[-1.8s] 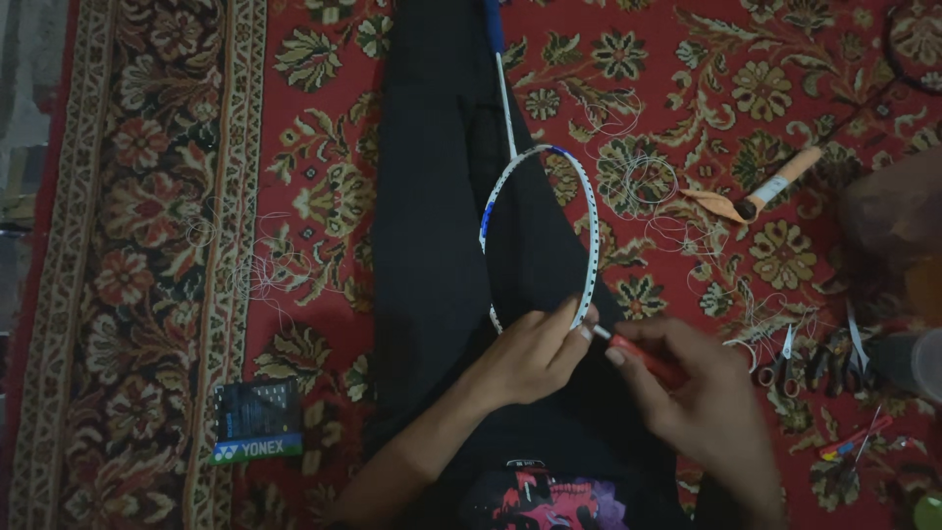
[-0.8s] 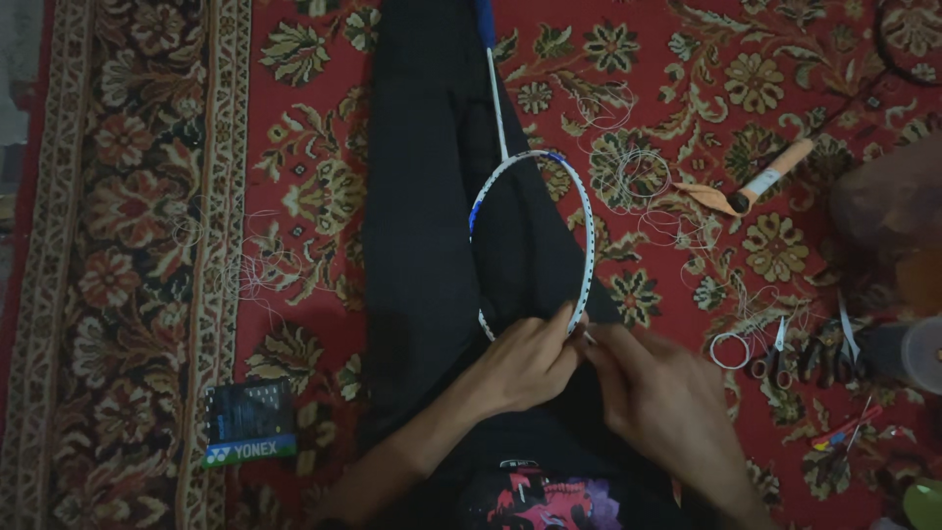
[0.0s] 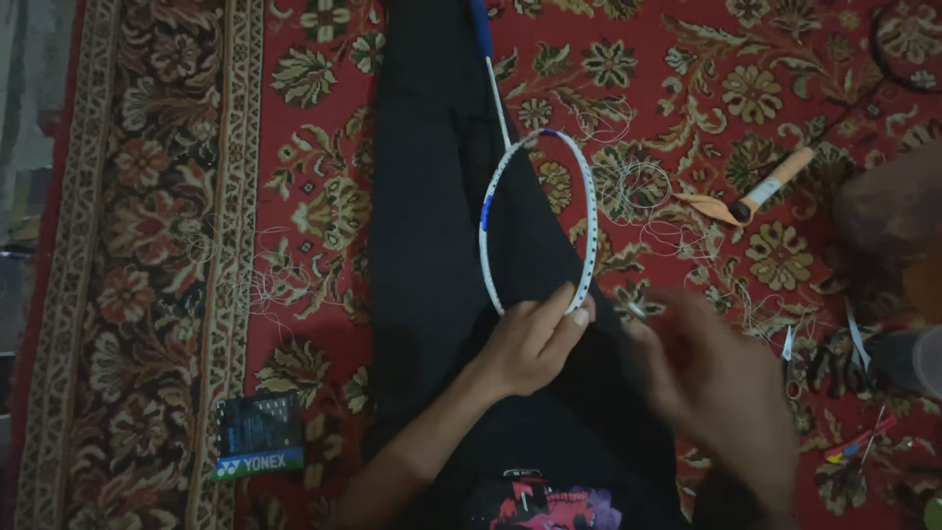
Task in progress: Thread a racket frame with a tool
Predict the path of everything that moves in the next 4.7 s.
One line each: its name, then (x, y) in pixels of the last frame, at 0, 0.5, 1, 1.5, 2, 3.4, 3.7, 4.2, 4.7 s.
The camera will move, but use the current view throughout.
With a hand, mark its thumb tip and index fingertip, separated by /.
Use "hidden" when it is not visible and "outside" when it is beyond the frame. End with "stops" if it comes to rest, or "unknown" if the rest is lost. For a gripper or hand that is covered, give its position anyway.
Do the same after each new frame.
white and blue badminton racket frame: (509, 150) (518, 148) (522, 150) (536, 160) (536, 151) (540, 156) (538, 160) (535, 135) (528, 134)
red-handled awl: (665, 340) (668, 337) (663, 340) (646, 360) (665, 351) (671, 355) (666, 350) (670, 332) (695, 342)
left hand: (583, 315)/(584, 322) (604, 314)/(617, 322) (611, 321)/(603, 342) (611, 349)/(606, 353) (634, 324)/(607, 344) (653, 350)/(657, 340) (652, 351)/(652, 335) (609, 314)/(628, 280) (607, 303)/(614, 271)
right hand: (632, 335)/(643, 297) (659, 338)/(657, 318) (649, 341)/(652, 321) (636, 373)/(638, 346) (649, 348)/(651, 319) (664, 361)/(664, 338) (668, 360)/(663, 360) (655, 334)/(660, 324) (674, 350)/(702, 328)

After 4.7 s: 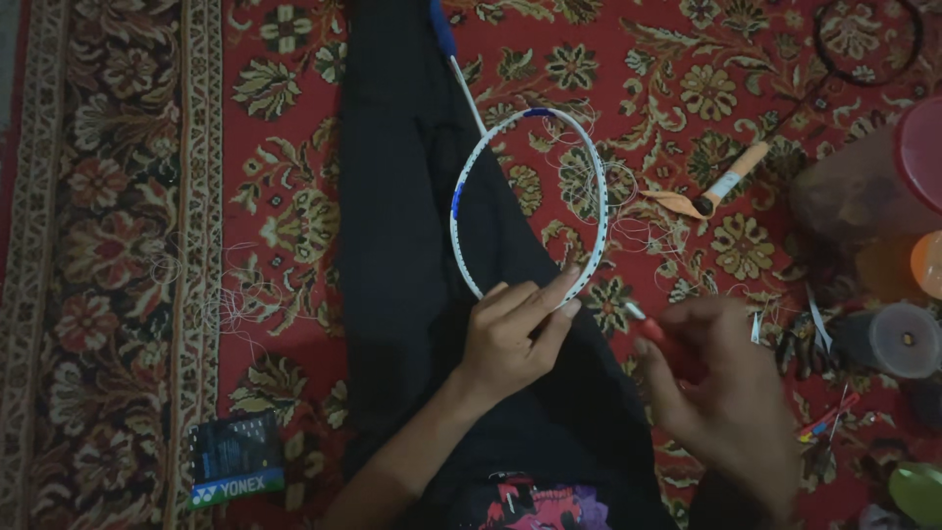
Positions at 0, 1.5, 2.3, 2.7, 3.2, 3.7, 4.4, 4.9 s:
red-handled awl: (658, 336) (613, 339) (651, 340) (643, 339) (635, 339) (631, 339) (624, 337) (615, 331)
left hand: (573, 301)/(578, 270) (576, 313)/(589, 287) (585, 291)/(587, 267) (582, 290)/(588, 265) (593, 291)/(600, 268) (594, 292)/(604, 269) (596, 301)/(606, 277) (598, 302)/(605, 278)
right hand: (639, 345)/(664, 322) (608, 349)/(605, 328) (627, 336)/(637, 313) (620, 340)/(630, 314) (619, 348)/(628, 321) (615, 351)/(622, 321) (616, 343)/(616, 315) (620, 334)/(613, 331)

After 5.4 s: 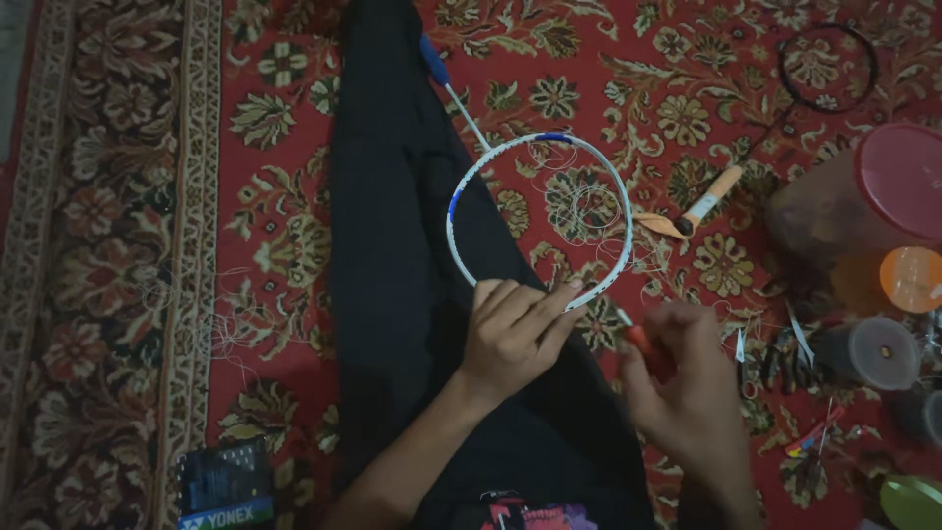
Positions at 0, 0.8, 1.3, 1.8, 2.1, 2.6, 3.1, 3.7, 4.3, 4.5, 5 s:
red-handled awl: (642, 342) (629, 348) (620, 345) (635, 351) (646, 351) (634, 353) (624, 349) (645, 352) (636, 350) (631, 346) (628, 345)
left hand: (581, 304)/(580, 283) (582, 312)/(592, 287) (589, 319)/(605, 296) (592, 314)/(596, 288) (588, 308)/(592, 285) (586, 316)/(595, 295) (588, 317)/(594, 301) (601, 308)/(599, 287) (597, 308)/(604, 286) (600, 318)/(613, 293) (603, 315)/(613, 295)
right hand: (621, 345)/(643, 318) (616, 351)/(619, 331) (615, 353)/(614, 326) (617, 356)/(641, 322) (629, 353)/(634, 327) (610, 359)/(627, 324) (609, 347)/(621, 344) (637, 348)/(639, 324) (620, 347)/(627, 329) (624, 342)/(620, 326) (624, 336)/(623, 334)

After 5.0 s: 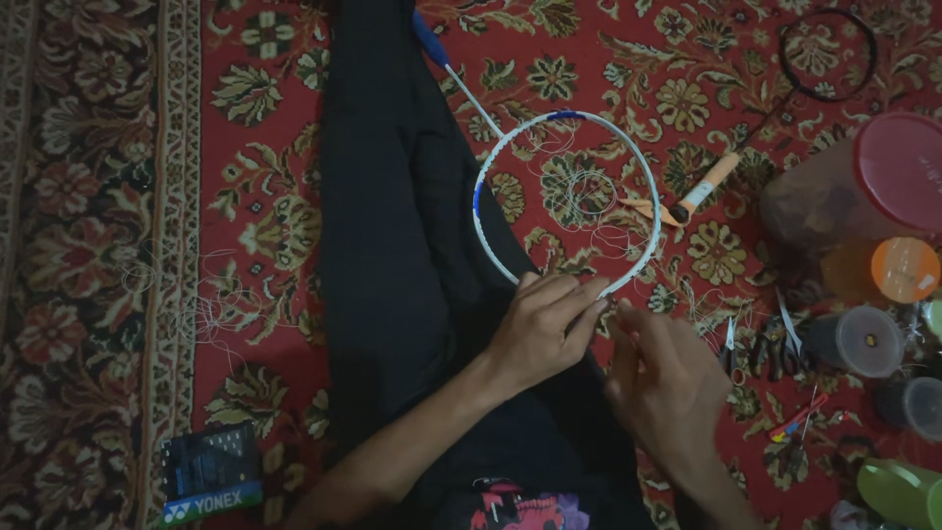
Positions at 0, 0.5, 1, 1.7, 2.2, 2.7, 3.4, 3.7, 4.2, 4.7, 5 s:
white and blue badminton racket frame: (503, 138) (510, 129) (513, 129) (514, 140) (520, 120) (522, 121) (522, 121) (520, 121) (519, 130) stops
red-handled awl: (626, 333) (650, 336) (644, 332) (627, 327) (662, 338) (652, 325) (651, 322) (649, 323) (643, 334) (636, 324) (662, 332)
left hand: (601, 303)/(611, 282) (609, 285)/(600, 267) (606, 287)/(609, 268) (599, 303)/(621, 277) (617, 270)/(615, 250) (615, 273)/(615, 257) (615, 280)/(619, 262) (613, 279)/(618, 264) (606, 292)/(619, 273) (598, 288)/(613, 270) (590, 282)/(604, 255)
right hand: (622, 324)/(621, 322) (633, 337)/(647, 316) (626, 332)/(635, 307) (619, 324)/(623, 315) (637, 332)/(662, 312) (638, 318)/(647, 300) (637, 321)/(647, 299) (635, 322)/(647, 300) (618, 320)/(638, 313) (623, 311)/(619, 321) (627, 315)/(638, 288)

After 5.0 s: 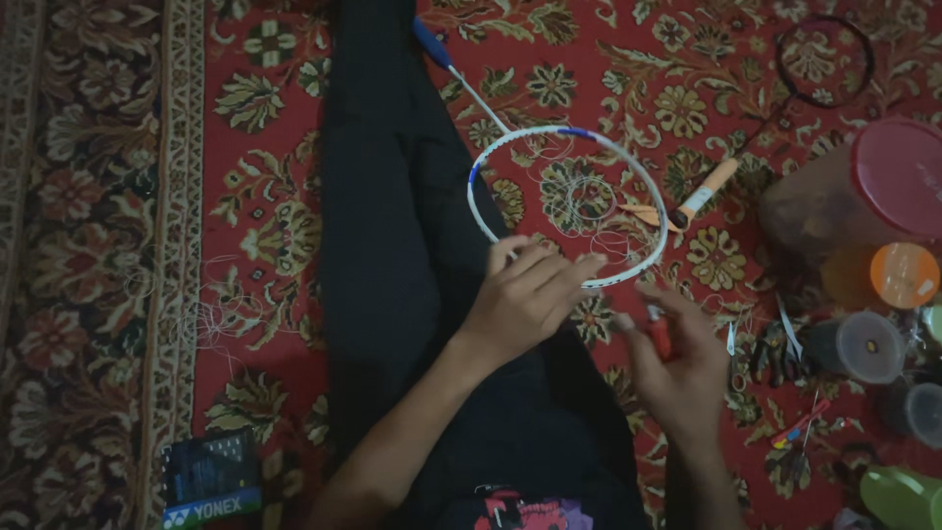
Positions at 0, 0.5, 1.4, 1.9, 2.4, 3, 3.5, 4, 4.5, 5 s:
white and blue badminton racket frame: (509, 135) (459, 122) (433, 172) (431, 172) (430, 172) (440, 187) (438, 187) (434, 189) (421, 188) (429, 179)
red-handled awl: (659, 336) (601, 314) (591, 369) (567, 361) (561, 360) (543, 374) (542, 373) (533, 364) (621, 365) (597, 369)
left hand: (588, 286)/(601, 260) (541, 280)/(518, 234) (491, 340)/(498, 310) (492, 340)/(499, 310) (492, 340)/(499, 310) (500, 355)/(505, 325) (493, 358)/(505, 329) (495, 353)/(500, 326) (482, 356)/(491, 314) (486, 358)/(492, 315)
right hand: (624, 318)/(636, 292) (560, 305)/(560, 293) (578, 369)/(593, 346) (550, 362)/(565, 339) (540, 362)/(553, 337) (523, 370)/(525, 355) (521, 373)/(532, 360) (531, 362)/(522, 365) (618, 350)/(610, 325) (579, 370)/(610, 335)

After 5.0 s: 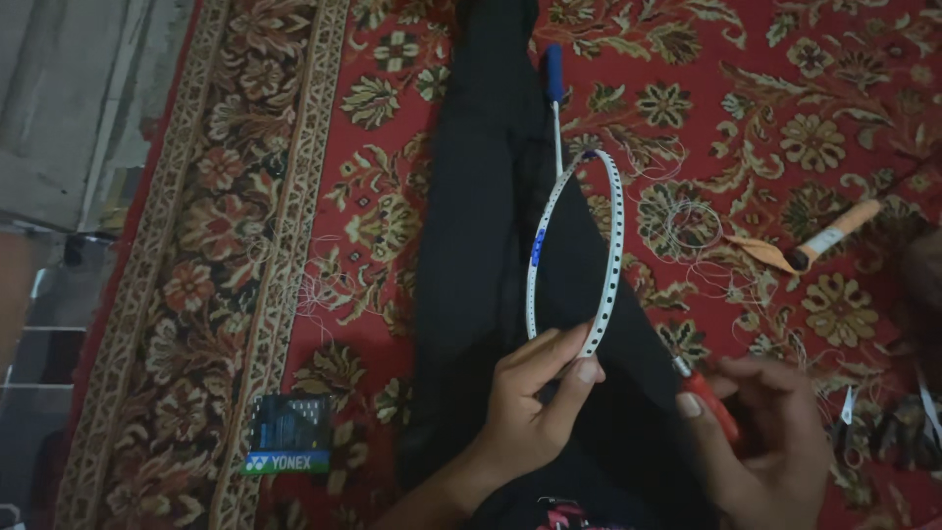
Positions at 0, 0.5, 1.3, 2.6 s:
white and blue badminton racket frame: (561, 178) (564, 182) (558, 183) (563, 201)
red-handled awl: (705, 400) (702, 408) (691, 405) (668, 413)
left hand: (592, 363)/(603, 322) (597, 368)/(609, 331) (597, 370)/(609, 332) (606, 384)/(617, 354)
right hand: (683, 397)/(726, 367) (679, 409)/(713, 383) (668, 403)/(695, 374) (639, 415)/(650, 398)

